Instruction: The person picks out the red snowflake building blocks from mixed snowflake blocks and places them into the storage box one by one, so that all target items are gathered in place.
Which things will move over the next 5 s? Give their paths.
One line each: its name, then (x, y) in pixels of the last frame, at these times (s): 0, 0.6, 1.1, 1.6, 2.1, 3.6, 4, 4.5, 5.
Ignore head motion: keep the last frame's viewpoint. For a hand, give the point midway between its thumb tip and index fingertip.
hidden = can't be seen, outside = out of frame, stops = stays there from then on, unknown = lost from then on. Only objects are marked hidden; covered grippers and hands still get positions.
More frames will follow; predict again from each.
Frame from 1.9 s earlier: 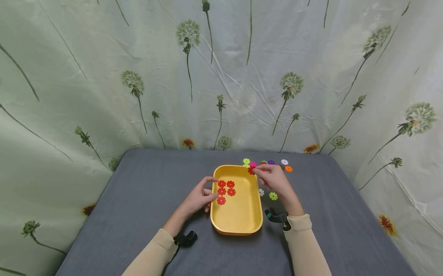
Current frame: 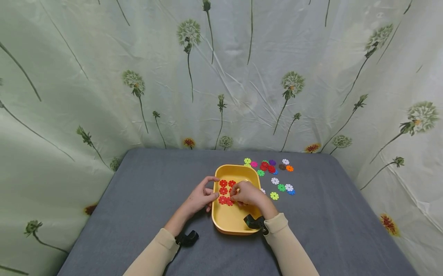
red snowflake block: (265, 165) (265, 165) (265, 165) (265, 165) (265, 165) (231, 184) (221, 200) (221, 208) (221, 210)
right hand: (228, 201) (234, 179) (264, 162) (265, 164) (264, 166) (229, 186) (219, 201) (219, 211) (219, 209)

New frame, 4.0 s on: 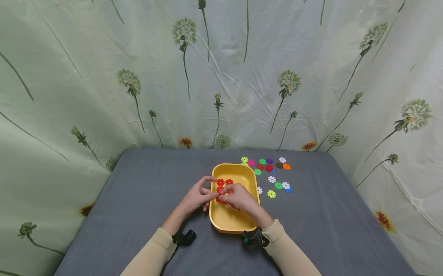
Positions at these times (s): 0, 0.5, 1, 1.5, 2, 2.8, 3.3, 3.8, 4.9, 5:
red snowflake block: (219, 199) (218, 207) stops
right hand: (217, 200) (216, 210) (217, 208) (223, 204) (226, 187) (261, 162) (259, 166) (259, 165) (262, 170) (263, 171)

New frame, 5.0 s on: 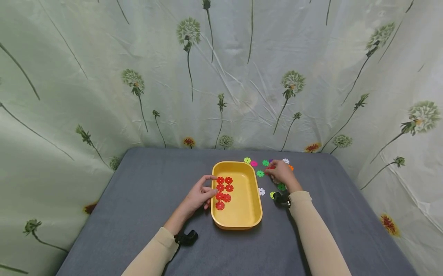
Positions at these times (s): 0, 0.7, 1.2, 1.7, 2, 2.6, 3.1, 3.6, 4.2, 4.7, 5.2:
red snowflake block: (271, 167) (256, 171) (237, 183) (228, 201) (230, 205) stops
right hand: (266, 172) (256, 169) (235, 181) (224, 200) (226, 204) (225, 200) (226, 195) (231, 178) (264, 161) (273, 171) (274, 173)

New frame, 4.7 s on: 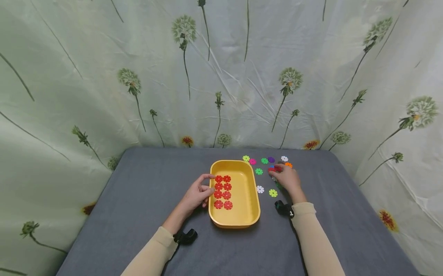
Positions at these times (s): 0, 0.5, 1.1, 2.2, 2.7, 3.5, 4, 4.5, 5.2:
red snowflake block: (271, 170) (272, 171) (270, 166) (219, 190) (215, 209) (217, 216) stops
right hand: (272, 169) (272, 171) (271, 169) (220, 195) (213, 211) (214, 217) (215, 201) (240, 177) (277, 167)

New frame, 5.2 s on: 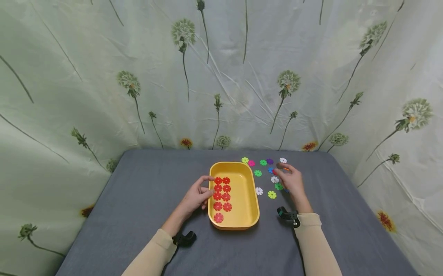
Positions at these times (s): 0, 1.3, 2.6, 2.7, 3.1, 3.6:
red snowflake block: (276, 172) (278, 171) (237, 180) (233, 184) (228, 199) (227, 212)
right hand: (276, 168) (276, 171) (236, 181) (232, 185) (225, 203) (225, 217)

